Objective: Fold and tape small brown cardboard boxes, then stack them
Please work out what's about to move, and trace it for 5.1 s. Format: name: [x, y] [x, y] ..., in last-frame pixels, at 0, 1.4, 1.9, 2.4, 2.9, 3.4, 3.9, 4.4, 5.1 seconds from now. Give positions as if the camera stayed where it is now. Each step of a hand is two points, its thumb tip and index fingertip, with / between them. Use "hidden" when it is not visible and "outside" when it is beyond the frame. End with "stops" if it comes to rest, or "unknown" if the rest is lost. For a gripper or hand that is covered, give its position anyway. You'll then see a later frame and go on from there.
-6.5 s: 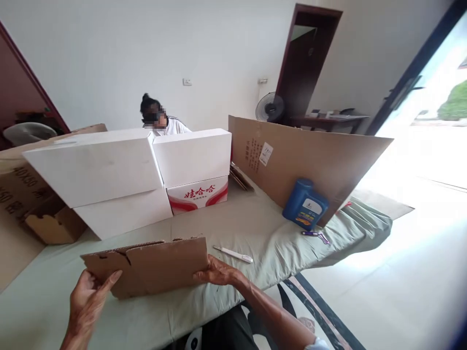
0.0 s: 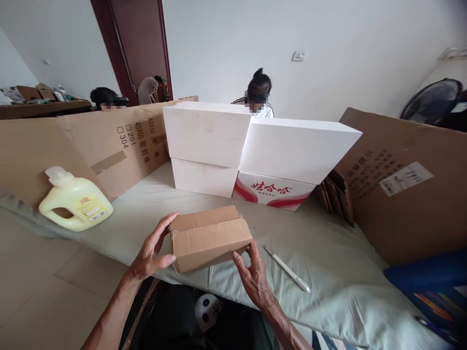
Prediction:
small brown cardboard box: [210, 238] [203, 242] [198, 243] [196, 244] [201, 244] [205, 241] [206, 243] [207, 243] [204, 240]
white utility knife: [290, 271] [215, 236] [188, 235] [185, 233] [185, 232] [240, 227] [272, 244] hidden hidden
left hand: [175, 254]/[176, 215] [181, 261]/[179, 220] [182, 264]/[179, 221] [182, 263]/[180, 220] [180, 262]/[180, 221] [179, 256]/[178, 219] [176, 243]/[176, 214] [180, 217]/[180, 219] [186, 211]/[182, 216]
right hand: [234, 250]/[236, 236] [226, 237]/[227, 246] [200, 231]/[212, 244] [198, 229]/[212, 239] [198, 227]/[212, 235] [244, 224]/[262, 234] [283, 246]/[282, 251] [252, 248]/[250, 236] [224, 249]/[233, 246]

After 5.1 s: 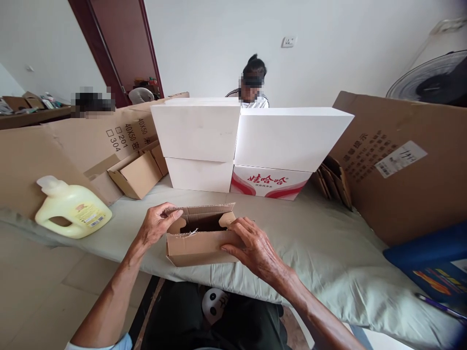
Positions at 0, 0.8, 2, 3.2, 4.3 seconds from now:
left hand: [182, 210]/[179, 215] [196, 230]/[197, 238] [140, 233]/[150, 236] [173, 232]/[186, 239] [174, 246]/[169, 214]
right hand: [223, 243]/[231, 241] [223, 243]/[230, 242] [226, 242]/[227, 239] [227, 248]/[227, 249] [227, 263]/[227, 266]

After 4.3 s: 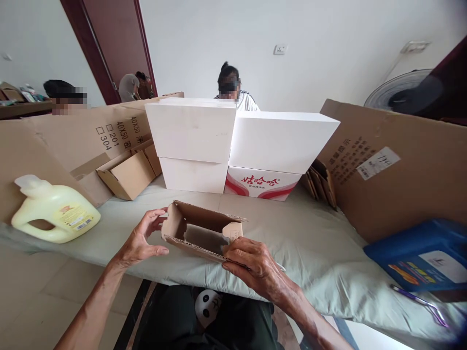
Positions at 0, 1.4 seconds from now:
small brown cardboard box: [203, 233] [218, 258]
left hand: [169, 248]/[163, 215] [179, 282]/[177, 252]
right hand: [223, 263]/[222, 266] [259, 244]/[244, 221]

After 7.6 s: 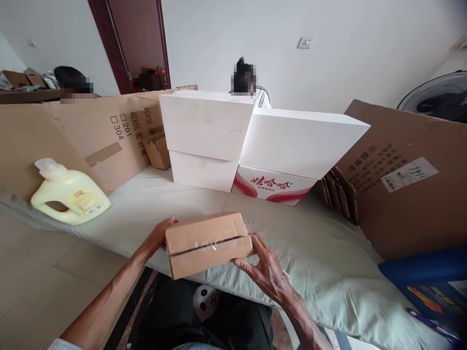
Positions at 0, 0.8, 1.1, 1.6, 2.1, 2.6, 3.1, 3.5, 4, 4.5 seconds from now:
small brown cardboard box: [209, 245] [206, 230] [210, 233] [213, 240] [217, 238] [211, 239] [209, 239] [208, 240] [212, 241] [214, 243]
white utility knife: hidden hidden hidden [268, 260] [285, 232] [214, 229] [201, 228] [196, 227] [257, 223] [282, 260]
left hand: [177, 218]/[179, 227] [177, 247]/[173, 204] [179, 249]/[179, 202] [185, 261]/[176, 211] [190, 264]/[178, 213] [190, 263]/[177, 214] [191, 263]/[179, 214] [190, 262]/[177, 215] [187, 260]/[176, 217] [188, 260]/[174, 220]
right hand: [236, 256]/[239, 230] [237, 235]/[231, 240] [243, 232]/[238, 244] [261, 256]/[264, 250] [288, 241]/[289, 248] [220, 230]/[223, 237] [205, 224]/[220, 235] [204, 222]/[218, 229] [260, 217]/[276, 229] [291, 265]/[291, 271]

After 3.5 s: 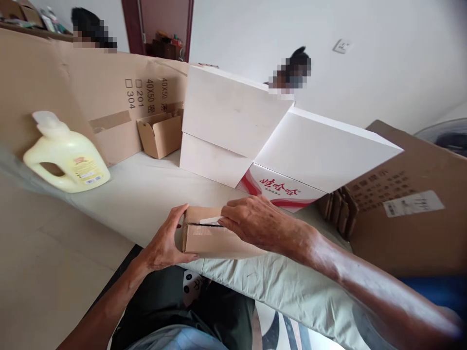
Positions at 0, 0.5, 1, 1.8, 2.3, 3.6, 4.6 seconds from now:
small brown cardboard box: [217, 234] [220, 235] [221, 237] [225, 241] [221, 241] [232, 242] [229, 240]
white utility knife: [211, 221] [270, 226] [279, 263] [324, 301] hidden hidden hidden
left hand: [196, 252]/[188, 204] [193, 250]/[187, 205] [192, 250]/[183, 207] [200, 226]/[192, 209] [205, 237]/[210, 222] [203, 205]/[185, 180] [211, 200]/[202, 194]
right hand: [222, 217]/[235, 227] [279, 222]/[292, 237] [289, 269]/[285, 274] [268, 267]/[264, 268] [245, 271]/[238, 254] [273, 250]/[263, 256] [275, 276]/[262, 275]

